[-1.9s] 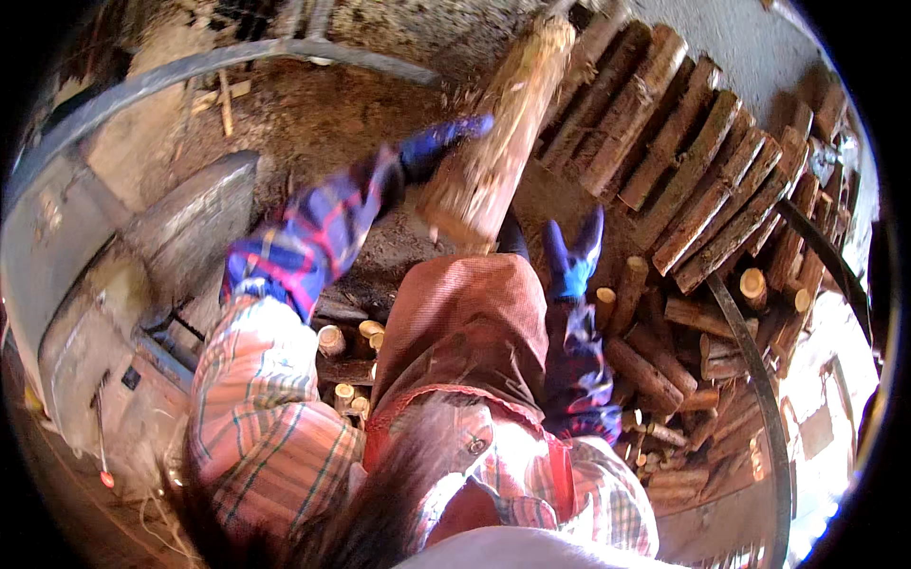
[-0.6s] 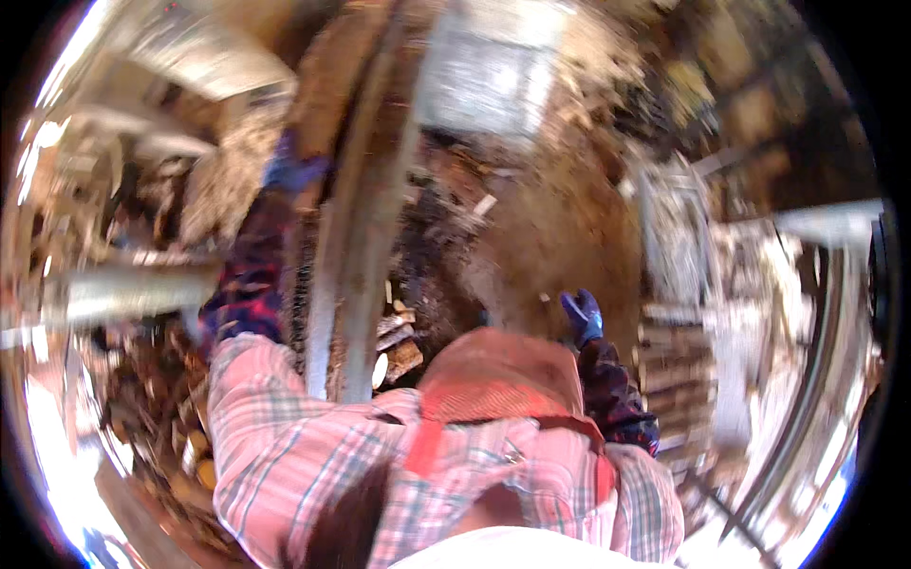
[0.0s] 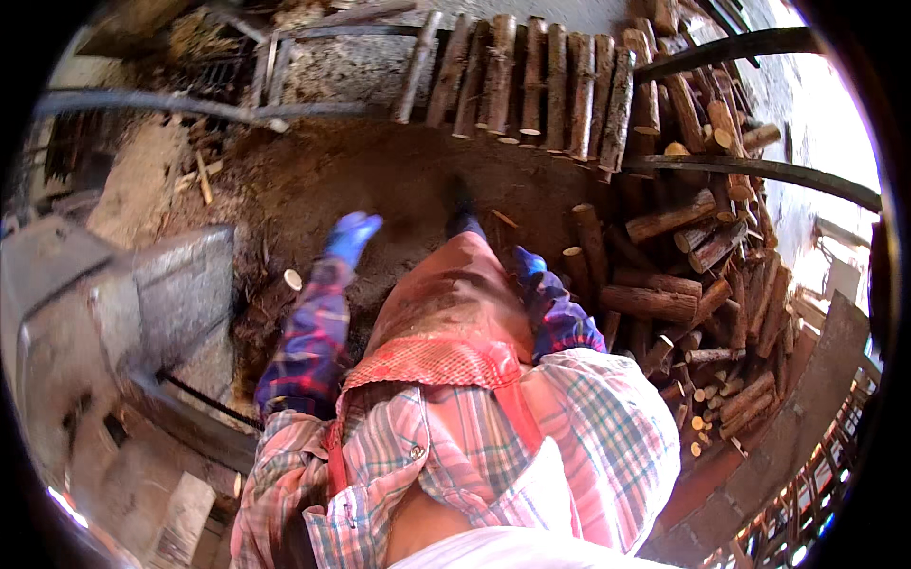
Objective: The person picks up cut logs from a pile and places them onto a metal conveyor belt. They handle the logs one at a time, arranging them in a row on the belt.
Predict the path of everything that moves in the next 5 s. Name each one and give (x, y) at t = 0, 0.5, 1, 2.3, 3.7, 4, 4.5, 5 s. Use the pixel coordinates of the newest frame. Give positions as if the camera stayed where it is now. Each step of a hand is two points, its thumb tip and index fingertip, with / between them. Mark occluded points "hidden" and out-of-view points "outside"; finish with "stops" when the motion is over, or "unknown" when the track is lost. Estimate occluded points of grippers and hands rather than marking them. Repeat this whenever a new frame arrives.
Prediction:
thick brown log: (534, 78) (534, 78) (522, 57) (243, 564) hidden hidden (156, 445) (156, 445)
slender tan log: (582, 97) (582, 97) (582, 97) (582, 97) (582, 97) (566, 73) (419, 285) (249, 524)
left hand: (368, 232)/(361, 221) (411, 230)/(408, 235) (434, 185)/(422, 184) (254, 536)/(244, 547) (469, 245)/(460, 229) (434, 227)/(418, 222) (317, 322)/(277, 304) (335, 491)/(317, 504)
right hand: (514, 241)/(512, 248) (510, 119)/(536, 114) (532, 84)/(524, 91) (251, 549)/(228, 537) (550, 132)/(572, 136) (558, 115)/(557, 118) (460, 220)/(433, 242) (250, 505)/(251, 499)

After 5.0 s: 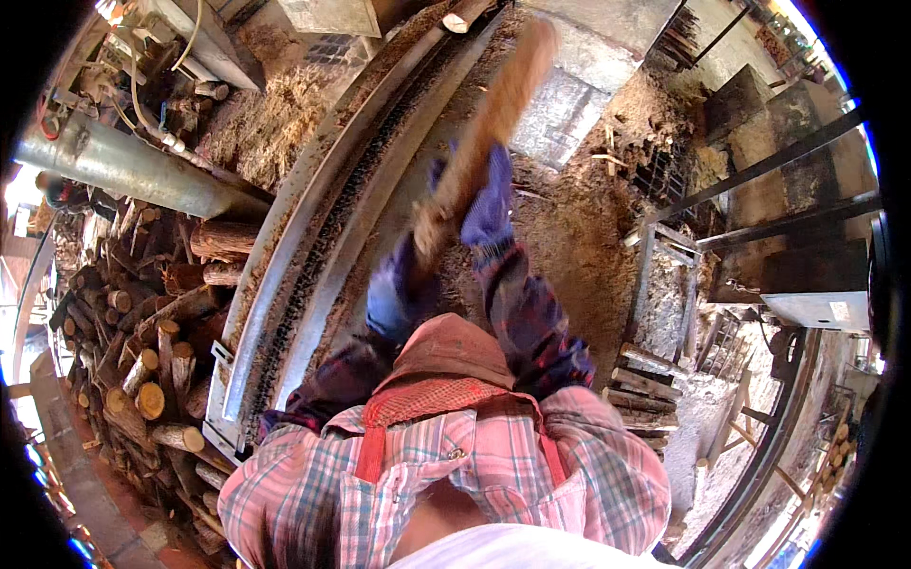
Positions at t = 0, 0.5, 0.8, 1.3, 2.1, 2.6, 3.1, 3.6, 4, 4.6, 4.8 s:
slender tan log: (484, 135) (433, 55) (468, 53) hidden hidden (575, 60) hidden hidden hidden hidden hidden
log with rough grey bark: (625, 495) (625, 495) (625, 495) (625, 495) (646, 446) (590, 198) (462, 95) hidden hidden hidden hidden
thin pale log: (654, 356) (654, 356) (654, 356) (654, 356) (654, 356) (654, 356) (654, 356) (654, 356) (654, 356) (660, 359) (691, 351)
smooth reddish-brown log: (653, 379) (653, 379) (653, 379) (653, 379) (653, 379) (653, 379) (653, 379) (653, 379) (653, 379) (660, 383) (675, 388)
left hand: (429, 275)/(408, 235) (396, 121)/(378, 97) (479, 124)/(471, 95) (572, 428)/(574, 420) (625, 464)/(624, 433) (540, 309)/(522, 259) (373, 181)/(357, 138) (602, 337)/(601, 323) (604, 373)/(596, 367) (645, 357)/(642, 344) (686, 352)/(677, 360)
right hand: (494, 154)/(463, 141) (552, 310)/(554, 302) (556, 441)/(551, 440) (584, 483)/(575, 497) (614, 454)/(614, 442) (560, 274)/(557, 233) (543, 324)/(547, 314) (550, 427)/(543, 429) (608, 390)/(602, 390) (635, 371)/(629, 373) (673, 393)/(670, 385)

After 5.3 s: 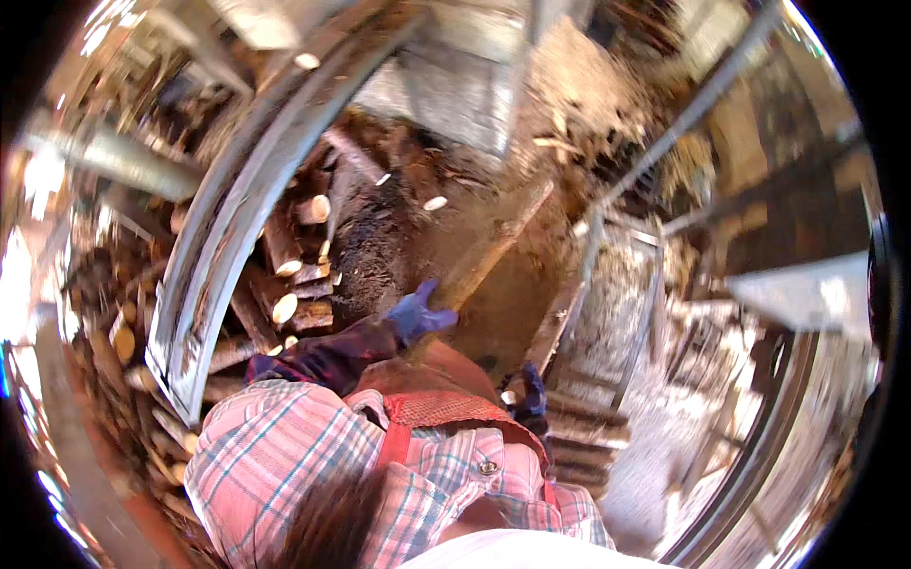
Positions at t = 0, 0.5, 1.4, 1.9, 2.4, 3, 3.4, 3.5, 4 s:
thin pale log: (491, 253) (244, 114) (267, 81) (267, 81) hidden hidden hidden hidden hidden
smooth reddish-brown log: (548, 334) (393, 96) (238, 102) (230, 150) (236, 126) hidden hidden hidden hidden
left hand: (443, 315)/(432, 281) (233, 177)/(233, 165) (273, 135)/(277, 131) (234, 224)/(236, 201) (220, 198)/(219, 180) (467, 316)/(465, 304) (502, 395)/(508, 379) (509, 394)/(518, 377) (552, 410)/(555, 401)
right hand: (524, 374)/(523, 363) (397, 198)/(410, 186) (283, 177)/(290, 138) (261, 156)/(271, 135) (284, 254)/(308, 236) (454, 427)/(459, 427) (499, 447)/(494, 448) (510, 439)/(505, 442) (550, 442)/(545, 446)

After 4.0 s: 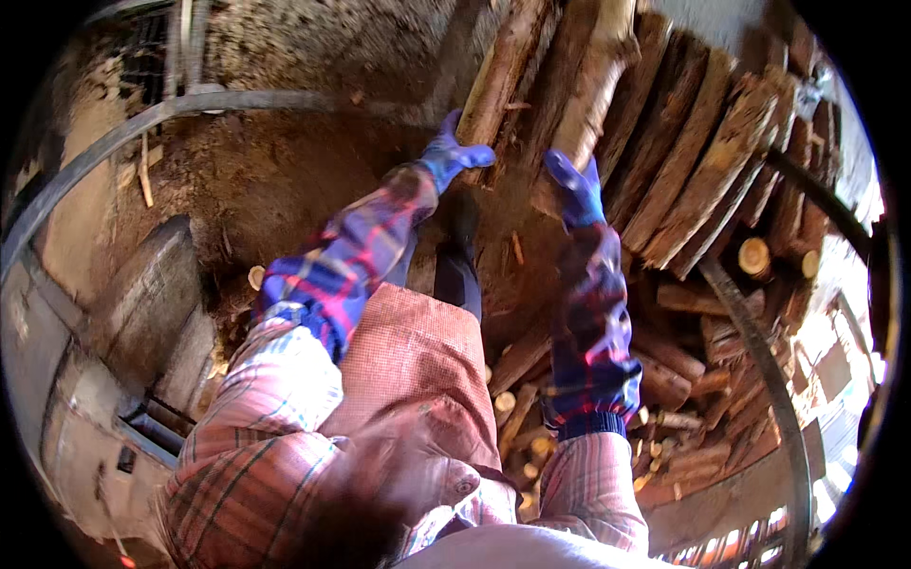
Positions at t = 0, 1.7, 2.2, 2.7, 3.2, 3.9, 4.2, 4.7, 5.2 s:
slender dark brown log: (501, 74) (260, 514) (240, 518) (269, 543) (269, 543) hidden hidden hidden hidden
knotty light brown log: (595, 92) outside (256, 518) (281, 550) (299, 567) (282, 522) (199, 531) hidden hidden
left hand: (486, 143)/(473, 119) (305, 506)/(291, 504) (284, 503)/(275, 503) (284, 543)/(276, 529) (333, 541)/(323, 537) (303, 505)/(296, 507) (271, 467)/(258, 459) (323, 350)/(308, 311) (259, 36)/(252, 16)
right hand: (563, 154)/(576, 144) outside (270, 515)/(248, 503) (291, 542)/(278, 538) (303, 553)/(291, 537) (341, 458)/(330, 441) (488, 320)/(485, 299) (571, 258)/(564, 279) (520, 214)/(523, 213)

